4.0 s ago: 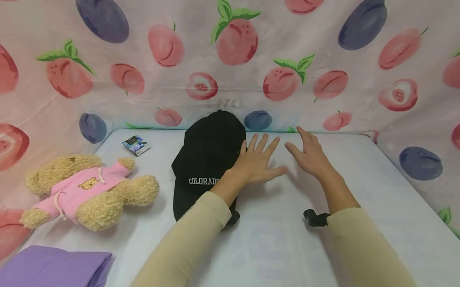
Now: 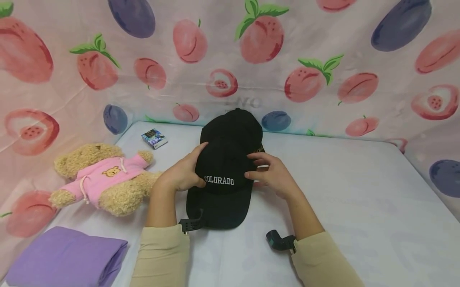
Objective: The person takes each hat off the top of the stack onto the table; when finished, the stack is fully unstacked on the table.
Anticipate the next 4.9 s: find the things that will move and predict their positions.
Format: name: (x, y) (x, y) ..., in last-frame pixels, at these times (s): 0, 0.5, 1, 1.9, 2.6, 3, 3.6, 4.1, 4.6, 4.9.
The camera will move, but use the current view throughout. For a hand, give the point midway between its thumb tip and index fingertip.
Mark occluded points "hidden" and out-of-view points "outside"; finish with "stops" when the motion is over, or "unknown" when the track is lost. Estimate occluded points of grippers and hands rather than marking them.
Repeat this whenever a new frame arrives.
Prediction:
black COLORADO baseball cap: (221, 175) (222, 175) (221, 176) (225, 170) (230, 164) (234, 162) (242, 160) (248, 159) (254, 158) (257, 158)
left hand: (208, 162) (208, 161) (206, 164) (209, 158) (213, 153) (216, 151) (222, 148) (226, 148) (232, 147) (234, 146)
right hand: (248, 166) (248, 165) (249, 165) (253, 160) (259, 153) (263, 150) (269, 147) (275, 146) (282, 143) (285, 143)

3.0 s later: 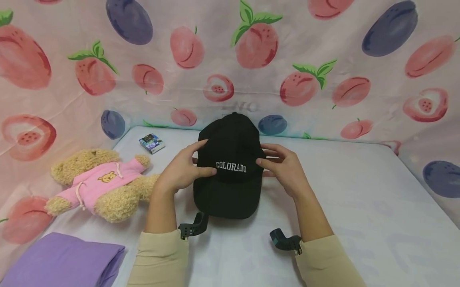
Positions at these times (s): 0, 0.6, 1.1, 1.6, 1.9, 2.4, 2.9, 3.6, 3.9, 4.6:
black COLORADO baseball cap: (230, 164) (237, 162) (243, 161) (249, 161) (252, 160) (257, 159) (264, 159) (271, 161) (276, 163) (282, 167)
left hand: (213, 154) (219, 152) (223, 151) (229, 150) (231, 149) (236, 149) (242, 149) (250, 150) (255, 152) (261, 156)
right hand: (259, 153) (265, 150) (271, 148) (278, 146) (281, 145) (286, 144) unknown

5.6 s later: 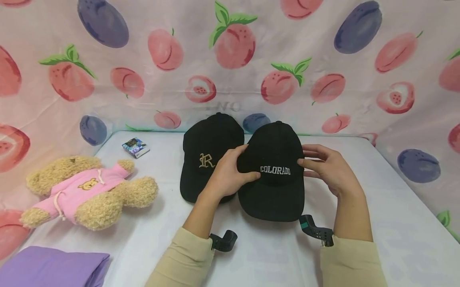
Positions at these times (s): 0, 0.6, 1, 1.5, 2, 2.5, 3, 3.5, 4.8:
black COLORADO baseball cap: (274, 169) (276, 170) (276, 170) (279, 170) (284, 173) (288, 174) (291, 173) (294, 172) (304, 170)
left hand: (254, 159) (256, 159) (256, 160) (261, 160) (265, 162) (270, 164) (274, 163) (277, 162) (286, 161)
right hand: (299, 153) (300, 154) (299, 155) (303, 154) (307, 157) (311, 160) (314, 159) (316, 158) (324, 157)

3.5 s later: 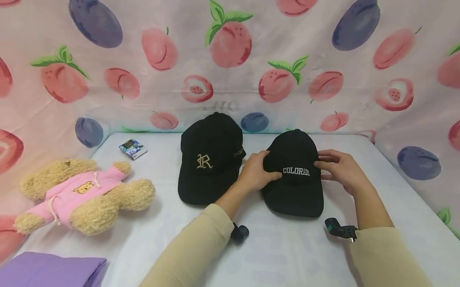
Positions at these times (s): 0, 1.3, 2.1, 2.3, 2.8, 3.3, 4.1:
black COLORADO baseball cap: (293, 171) (303, 170) (312, 170) (313, 170) (316, 170) (320, 170) (323, 169)
left hand: (276, 161) (285, 160) (293, 161) (293, 161) (296, 161) (298, 165) (301, 163)
right hand: (315, 157) (323, 156) (332, 156) (333, 155) (335, 157) (339, 158) (341, 158)

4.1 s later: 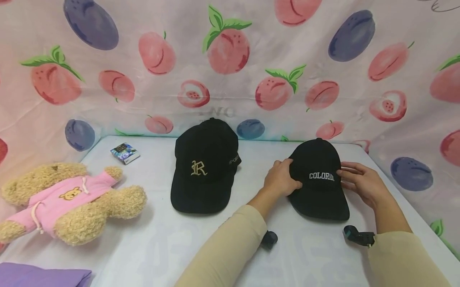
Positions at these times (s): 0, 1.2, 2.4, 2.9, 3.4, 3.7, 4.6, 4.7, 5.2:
black COLORADO baseball cap: (318, 177) (324, 176) (323, 174) (323, 172) (324, 172) (325, 171) (329, 169) stops
left hand: (296, 171) (304, 173) (307, 177) (309, 181) (307, 187) (300, 186) (297, 189) stops

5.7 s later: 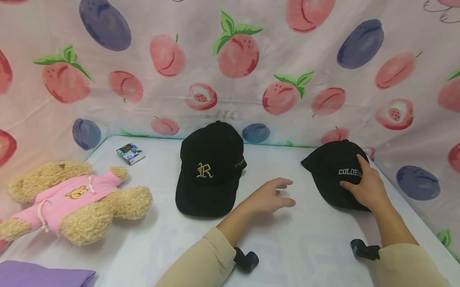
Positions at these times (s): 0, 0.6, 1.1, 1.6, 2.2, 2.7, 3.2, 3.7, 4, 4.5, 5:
black COLORADO baseball cap: (341, 174) (344, 172) (346, 172) (346, 171) (347, 170) (349, 168) stops
left hand: (295, 192) (291, 191) (286, 193) (283, 197) (280, 196) (273, 197) (268, 197) (263, 195) (262, 195) (257, 191) (252, 185)
right hand: (351, 167) (354, 167) (358, 167) (359, 166) (361, 166) stops

